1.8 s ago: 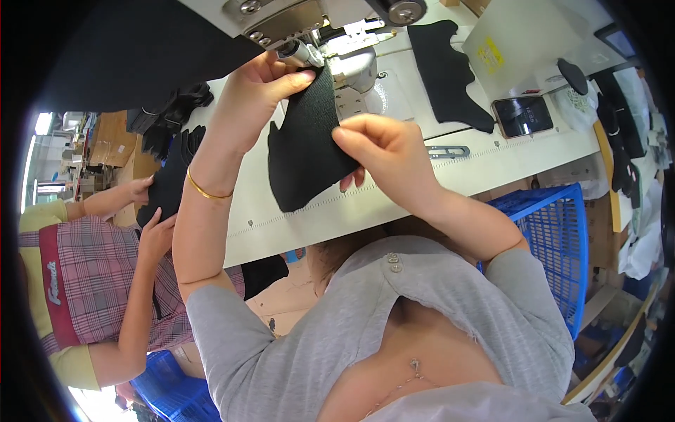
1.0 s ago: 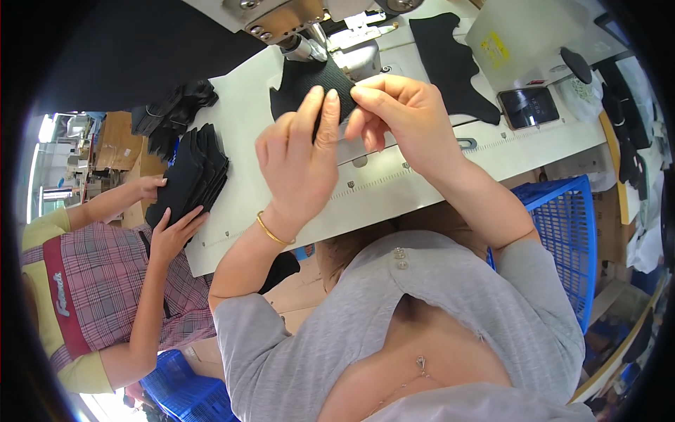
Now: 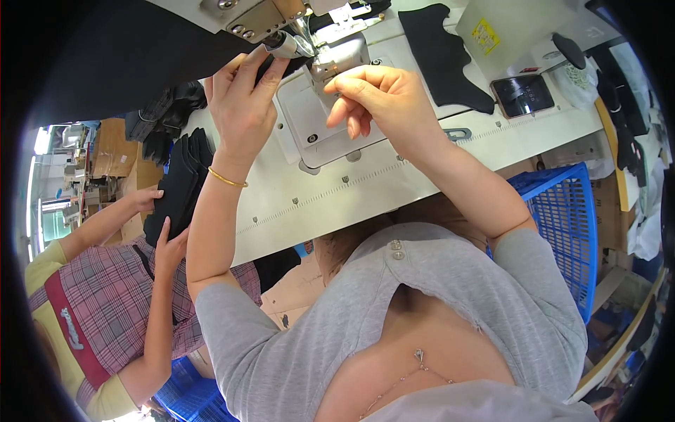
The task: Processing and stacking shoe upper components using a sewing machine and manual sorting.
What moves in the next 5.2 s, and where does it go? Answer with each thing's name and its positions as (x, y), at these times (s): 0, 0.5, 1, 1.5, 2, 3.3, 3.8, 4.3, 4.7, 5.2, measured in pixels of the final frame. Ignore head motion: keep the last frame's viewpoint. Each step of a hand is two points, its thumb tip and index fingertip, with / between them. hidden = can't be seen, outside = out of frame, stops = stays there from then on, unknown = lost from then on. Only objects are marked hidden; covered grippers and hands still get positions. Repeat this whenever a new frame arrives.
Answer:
black shoe upper piece: (269, 61) (278, 62) (234, 98) (264, 204) stops
black shoe upper piece: (441, 61) (437, 53) (435, 54) (309, 247) (234, 202) (182, 243) (176, 218) (176, 269) (218, 228) (204, 229)
left hand: (262, 81)/(286, 53) (261, 74)/(277, 53) (234, 111)/(235, 81) (310, 253)/(268, 191) (237, 196)/(238, 182) (211, 260)/(196, 241) (195, 276)/(175, 264) (171, 243)/(161, 206) (203, 214)/(202, 185) (186, 229)/(192, 211)
right hand: (343, 83)/(328, 96) (440, 55)/(463, 45) (440, 63)/(450, 32) (313, 214)/(303, 208) (285, 134)/(279, 117) (183, 166)/(186, 176) (162, 137)/(167, 148) (127, 150)/(130, 157) (169, 161)/(175, 170) (178, 132)/(182, 140)

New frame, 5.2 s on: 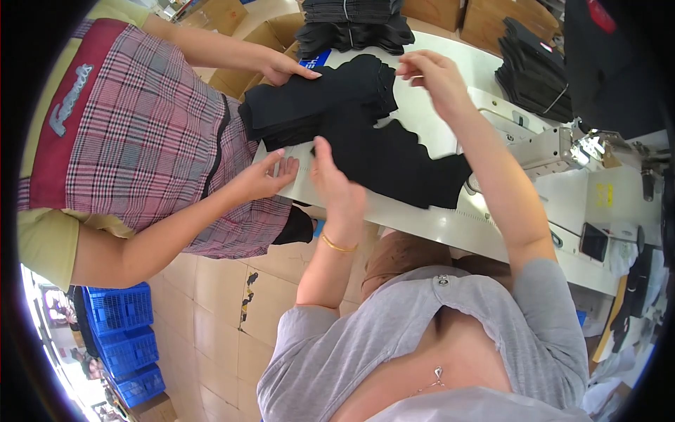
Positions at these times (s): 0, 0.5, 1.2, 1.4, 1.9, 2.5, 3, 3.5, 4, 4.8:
black shoe upper piece: (374, 156) (282, 142) hidden hidden hidden hidden hidden hidden (295, 91) (274, 64)
stack of black shoe uppers with sticker: hidden hidden (526, 326) (526, 326) (540, 329) (563, 378) (474, 284) (356, 165) (415, 174) (411, 151)
left hand: (324, 135)/(342, 125) (235, 195)/(245, 169) (277, 133)/(277, 110) (248, 154)/(250, 125) (301, 219)/(298, 190) (382, 210)/(390, 193) (346, 198)/(334, 182) (266, 69)/(282, 62) (263, 89)/(253, 94) (207, 32)/(197, 29)
right hand: (405, 57)/(396, 65) (453, 134)/(441, 142) (508, 332)/(500, 333) (487, 304)/(478, 306) (518, 240)/(508, 229) (563, 271)/(562, 248) (496, 258)/(534, 203) (407, 143)/(404, 99) (445, 150)/(434, 123) (424, 137)/(408, 103)

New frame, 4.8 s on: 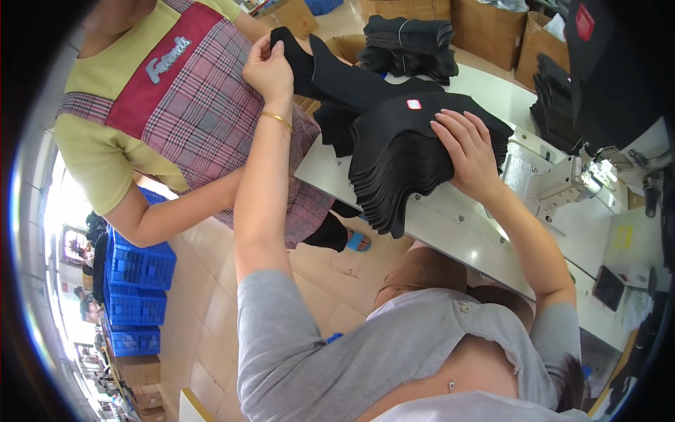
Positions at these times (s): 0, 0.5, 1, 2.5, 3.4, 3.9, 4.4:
black shoe upper piece: (332, 76) (266, 37) (350, 201) (350, 201) (350, 201) (350, 201) (333, 197)
stack of black shoe uppers with sticker: (417, 148) (420, 158) (444, 194) (427, 212) (406, 97) (384, 77) (379, 78)
left hand: (280, 39)/(272, 34) (216, 34)/(206, 35) (349, 166)/(352, 157) (361, 204)/(349, 188) (342, 141)/(335, 96) (330, 79)/(340, 76) (344, 204)/(331, 187)
right hand: (449, 155)/(434, 121) (446, 165)/(426, 130) (466, 207)/(448, 186) (457, 190)/(454, 158) (459, 118)/(475, 66) (428, 89)/(434, 58) (411, 99)/(407, 60)

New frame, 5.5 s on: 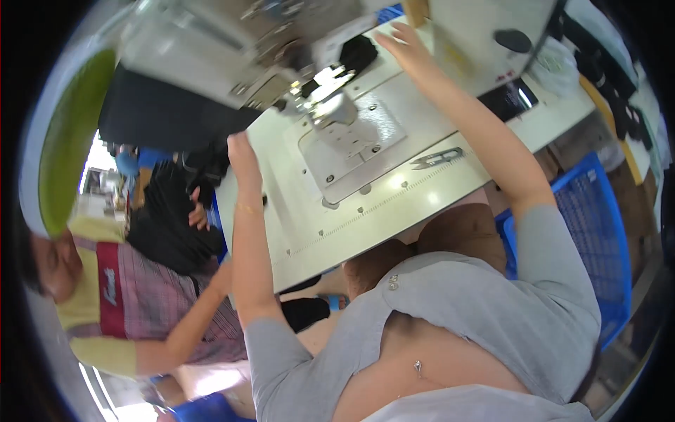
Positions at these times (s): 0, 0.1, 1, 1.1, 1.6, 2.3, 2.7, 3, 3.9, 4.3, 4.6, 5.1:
banded bundle of black shoe uppers: (353, 58) (353, 58) (212, 175) (221, 203) (243, 224) (251, 252) (254, 239) (259, 236) (259, 288) (242, 298) (243, 246) (225, 185)
loose stack of black shoe uppers: hidden hidden hidden hidden hidden hidden hidden hidden (272, 223) (326, 233) (362, 224) (417, 133)
left hand: (243, 145)/(235, 132) (227, 122)/(227, 112) (161, 201)/(192, 185) (175, 240)/(202, 222) (176, 256)/(157, 253) (225, 265)/(249, 247) (256, 281)/(220, 253) (268, 271)/(260, 230) (242, 285)/(234, 261) (225, 297)/(213, 251) (231, 268)/(234, 236) (196, 178)/(213, 170)
right hand: (363, 39)/(375, 23) (323, 8)/(344, 10) (258, 90)/(265, 108) (256, 107)/(264, 128) (373, 85)/(373, 95) (262, 241)/(239, 210) (274, 230)/(257, 177) (279, 215)/(263, 177) (314, 207)/(247, 198) (388, 207)/(307, 188) (432, 206)/(360, 173) (509, 238)/(449, 197)

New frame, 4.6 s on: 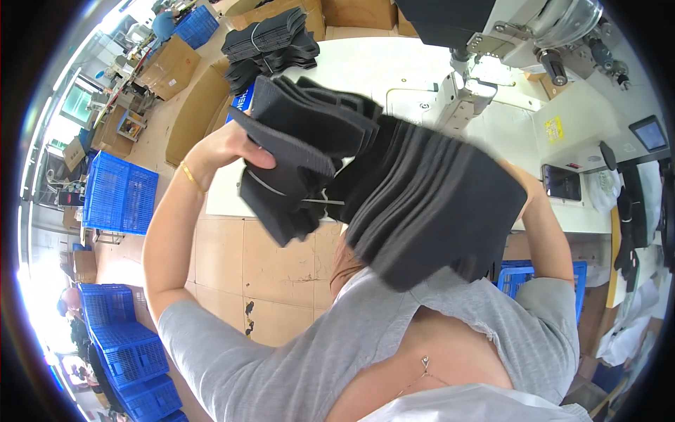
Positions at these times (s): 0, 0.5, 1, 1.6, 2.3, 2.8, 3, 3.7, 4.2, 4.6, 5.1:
banded bundle of black shoe uppers: (295, 153) (306, 81) (370, 42) (370, 54) stops
loose stack of black shoe uppers: (432, 206) (503, 164) (490, 183) (391, 178) (331, 152) (405, 165) (404, 168) (401, 161) (429, 176) (449, 174) (446, 174)
thread snips: (498, 187) (498, 187) (498, 187) (498, 187) (498, 187) (498, 187) (498, 187) (498, 187) (510, 178) (527, 181) (527, 181)
left hand: (266, 168)/(288, 135) (288, 52)/(303, 59) (344, 28)/(354, 52) (315, 88)/(367, 110) (328, 166)/(330, 158) (353, 188)/(363, 120) (356, 202)/(330, 125) (363, 197)/(367, 160) (392, 159)/(388, 162) (413, 181)/(412, 132) (413, 181)/(415, 132)
right hand: (504, 229)/(456, 162) (520, 287)/(495, 227) (516, 260)/(505, 201) (458, 203)/(425, 134) (340, 235)/(316, 204) (429, 200)/(445, 131) (438, 198)/(457, 130) (433, 205)/(453, 139) (517, 187)/(518, 176) (472, 168)/(481, 153) (481, 174)/(480, 154)

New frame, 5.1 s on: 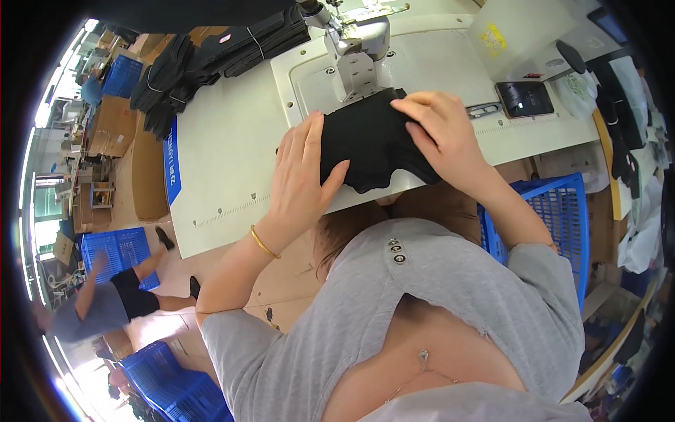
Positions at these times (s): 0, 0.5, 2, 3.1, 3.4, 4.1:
loose stack of black shoe uppers: (369, 142) (355, 149) (356, 151) (354, 154) (337, 151) (347, 146)
black shoe upper piece: hidden (210, 112) (322, 78) hidden hidden hidden
left hand: (339, 162)/(317, 112) (202, 109)/(198, 90) (322, 38)/(321, 33) (294, 145)/(309, 162) (277, 156)/(294, 161) (322, 189)/(264, 126)
right hand: (413, 127)/(398, 107) (405, 150)/(394, 116) (398, 58)/(376, 86) (398, 123)/(397, 131) (399, 131)/(392, 109) (383, 164)/(393, 76)

